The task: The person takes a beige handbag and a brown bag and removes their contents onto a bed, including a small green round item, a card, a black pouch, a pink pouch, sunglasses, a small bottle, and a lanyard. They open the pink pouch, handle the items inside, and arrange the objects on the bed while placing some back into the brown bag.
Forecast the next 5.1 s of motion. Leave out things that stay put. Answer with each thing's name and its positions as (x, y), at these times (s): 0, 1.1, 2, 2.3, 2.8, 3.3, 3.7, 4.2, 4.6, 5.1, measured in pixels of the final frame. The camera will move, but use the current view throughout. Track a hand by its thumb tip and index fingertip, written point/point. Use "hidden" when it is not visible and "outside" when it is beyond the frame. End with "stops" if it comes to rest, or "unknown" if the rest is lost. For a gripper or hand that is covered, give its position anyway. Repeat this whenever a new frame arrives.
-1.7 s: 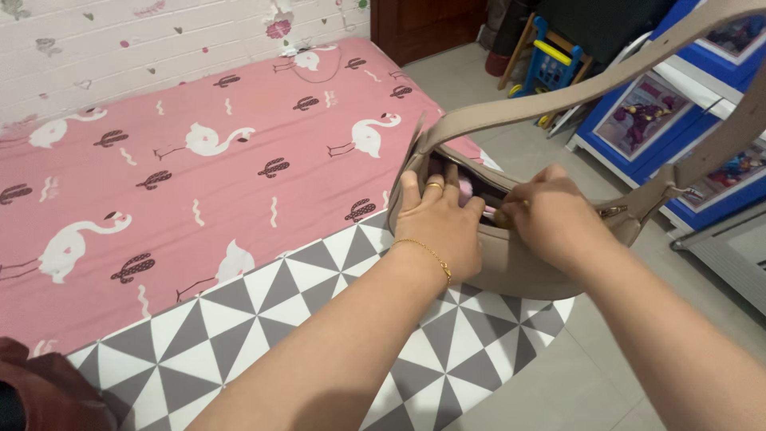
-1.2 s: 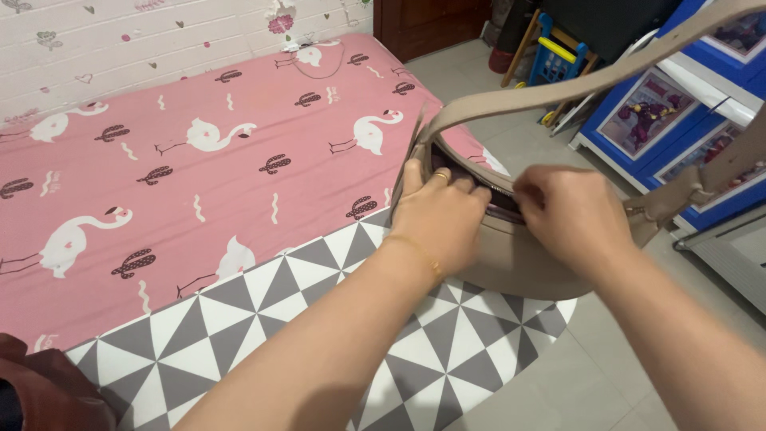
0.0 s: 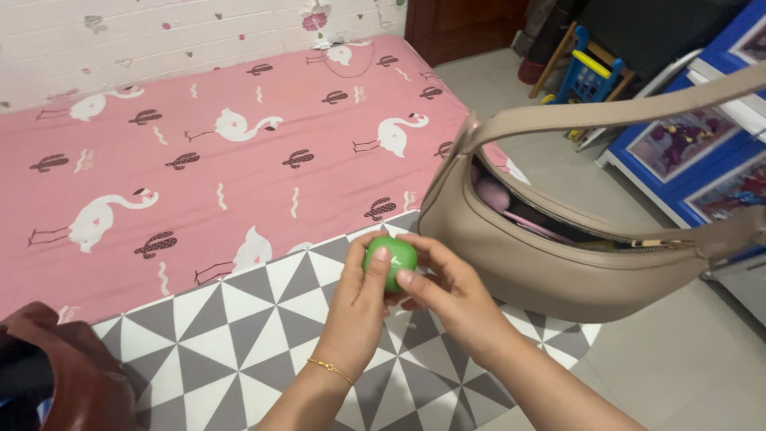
beige handbag: (557, 261) (540, 268) (538, 259) (542, 262) (539, 270) (544, 266) (542, 264) (546, 272) (533, 272) (549, 300)
small green round item: (390, 262) (519, 222) (530, 208) (521, 199) (505, 207) (528, 225) (527, 215) (531, 235) (534, 257) (540, 295)
left hand: (381, 250)/(392, 241) (476, 239)/(486, 200) (466, 235)/(494, 225) (477, 237)/(496, 231) (486, 241)/(498, 234) (479, 234)/(501, 222) (498, 247)/(499, 213) (503, 252)/(504, 220) (485, 241)/(499, 207) (344, 255)/(347, 220)
right hand: (400, 281)/(393, 243) (510, 207)/(511, 206) (515, 194)/(515, 199) (519, 173)/(511, 193) (489, 212)/(489, 213) (515, 223)/(522, 208) (520, 227)/(524, 213) (537, 234)/(540, 231) (516, 189)/(526, 189) (432, 222)/(447, 256)

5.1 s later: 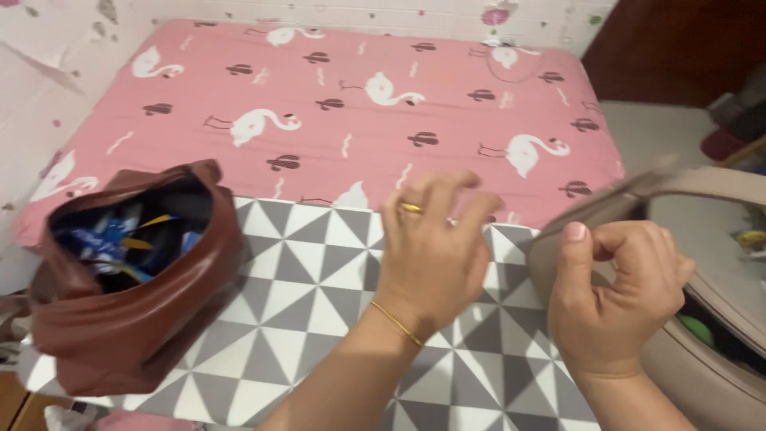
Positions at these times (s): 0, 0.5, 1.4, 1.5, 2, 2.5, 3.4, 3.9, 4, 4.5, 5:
beige handbag: (688, 359) (688, 359) (688, 359) (688, 359) (454, 203) (497, 215) (614, 254) (628, 263) (627, 261) (323, 216) (323, 216)
left hand: (477, 239)/(494, 207) (207, 214)/(203, 193) (412, 249)/(420, 235) (475, 239)/(473, 240) (591, 169)/(557, 188) (630, 192)/(610, 184) (550, 166)/(555, 153) (557, 189)/(568, 171) (556, 187)/(565, 174) (519, 209)/(548, 177) (295, 224)/(267, 153)
right hand: (573, 229)/(582, 266) (286, 230)/(285, 219) (519, 219)/(568, 216) (588, 216)/(670, 232) (653, 134)/(638, 166) (717, 164)/(715, 193) outside outside outside (679, 244)/outside (274, 242)/(299, 167)

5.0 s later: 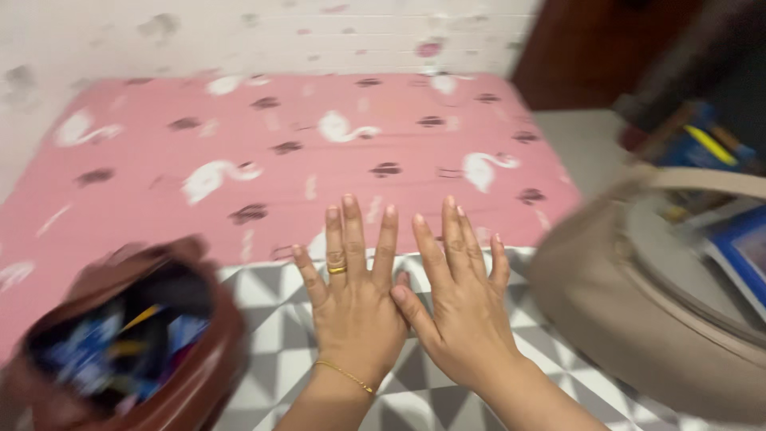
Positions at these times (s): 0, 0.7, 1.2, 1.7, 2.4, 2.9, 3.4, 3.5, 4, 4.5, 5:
brown leather bag: (129, 347) (115, 363) (143, 338) (70, 390) (9, 394) stops
clear card holder with blue lanyard: (96, 347) (96, 347) (72, 338) (48, 329) (176, 159) (185, 214) (238, 160) (243, 158) (359, 134) (344, 219) (295, 360)
left hand: (404, 271)/(387, 207) (92, 321)/(114, 288) (123, 298)/(130, 273) (16, 329)/(26, 323) (186, 279)/(205, 304) (218, 221)/(230, 202) (234, 220)/(263, 225) (238, 218)/(265, 226) (211, 141)/(235, 135) (281, 305)/(281, 298) (230, 360)/(235, 370)
right hand: (397, 290)/(420, 219) (184, 312)/(180, 309) (154, 276)/(182, 273) (105, 304)/(108, 317) (251, 151)/(232, 172) (226, 186)/(212, 206) (302, 161)/(294, 171) (298, 152)/(286, 164) (414, 131)/(408, 120) (375, 217)/(364, 221) (300, 350)/(318, 337)

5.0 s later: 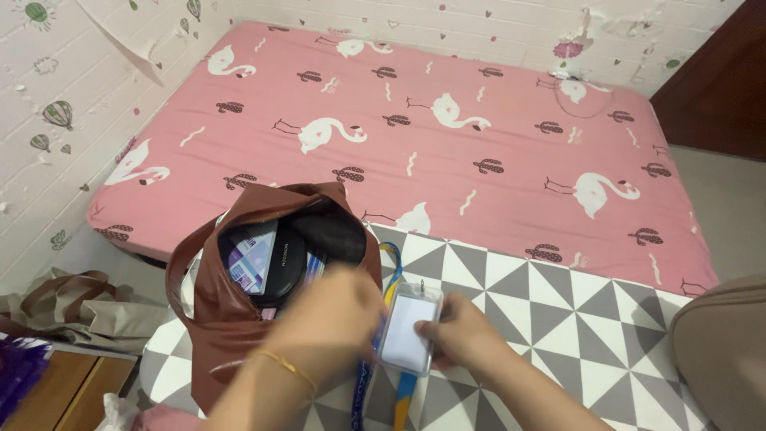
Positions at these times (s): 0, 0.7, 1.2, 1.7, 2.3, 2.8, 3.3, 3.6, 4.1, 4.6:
brown leather bag: (263, 293) (260, 291) (193, 298) (306, 298) (306, 298) (306, 298) (306, 298) (306, 298) (306, 298) (268, 291)
clear card holder with blue lanyard: (409, 329) (412, 339) (412, 339) (412, 339) (412, 339) (412, 339) (412, 339) (418, 310) (389, 324) (389, 324)
small purple and blue booklet: (251, 260) hidden hidden (378, 190) (424, 161) (431, 167) (478, 288) (478, 340) (467, 340) (467, 340)
black zip pouch: (283, 263) (283, 263) (283, 263) (283, 263) (283, 263) (283, 263) (283, 263) (283, 263) (283, 263) (282, 241)
left hand: (366, 309)/(365, 318) (275, 247)/(258, 239) (316, 222)/(298, 223) (365, 243)/(356, 153) (394, 202)/(378, 120) (405, 201)/(379, 129) (448, 308)/(428, 254) (415, 349)/(430, 292) (347, 252)/(326, 236) (318, 258)/(257, 228)
right hand: (416, 322)/(431, 315) (329, 294)/(332, 279) (295, 283)/(297, 238) (397, 185)/(389, 200) (474, 155)/(441, 164) (483, 155)/(438, 167) (481, 269)/(473, 262) (484, 322)/(466, 312) (446, 237)/(448, 234) (341, 290)/(336, 270)

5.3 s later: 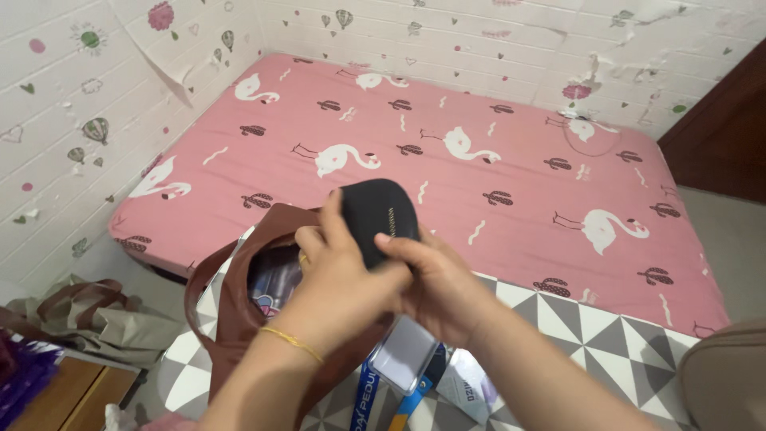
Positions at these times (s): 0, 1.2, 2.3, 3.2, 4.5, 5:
brown leather bag: (269, 311) (269, 311) (269, 311) (302, 306) (290, 303) (290, 303)
small purple and blue booklet: (469, 383) (469, 383) (462, 338) (442, 367) stops
black zip pouch: (378, 221) (497, 225) (521, 376) (491, 399) stops
round magenta compact: (339, 312) (339, 312) (339, 312) hidden (367, 242) (401, 242)
left hand: (405, 256)/(325, 188) (473, 200)/(458, 198) (464, 382)/(459, 317) (346, 298)/(322, 273) (352, 214)/(366, 222) (396, 233)/(388, 217)
right hand: (384, 236)/(376, 223) (515, 222)/(509, 207) (539, 363)/(524, 352) (386, 287)/(371, 278) (372, 247)/(372, 223) (432, 227)/(409, 235)

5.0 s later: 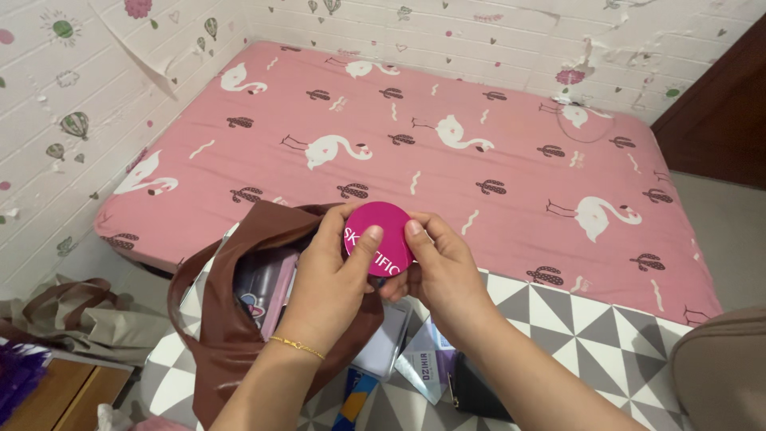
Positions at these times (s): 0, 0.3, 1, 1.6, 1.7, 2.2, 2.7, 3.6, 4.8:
round magenta compact: (379, 239) (398, 237) (519, 337) (543, 350) (542, 358) (553, 384) stops
translucent pink cartoon pouch: (268, 291) (268, 291) (268, 291) (268, 291) (268, 291) (268, 291) (268, 291) (311, 252) (419, 204)
left hand: (376, 229)/(369, 213) (375, 210)/(384, 208) (484, 373)/(473, 315) (463, 367)/(521, 355) (481, 347)/(502, 334) (464, 429)/(509, 347) (402, 279)/(403, 271) (316, 283)/(301, 278) (415, 204)/(420, 202)
right hand: (413, 222)/(391, 230) (427, 226)/(410, 223) (515, 319)/(505, 314) (548, 335)/(535, 331) (546, 343)/(535, 338) (548, 366)/(531, 356) (500, 291)/(496, 280) (342, 255)/(332, 263) (430, 260)/(423, 245)

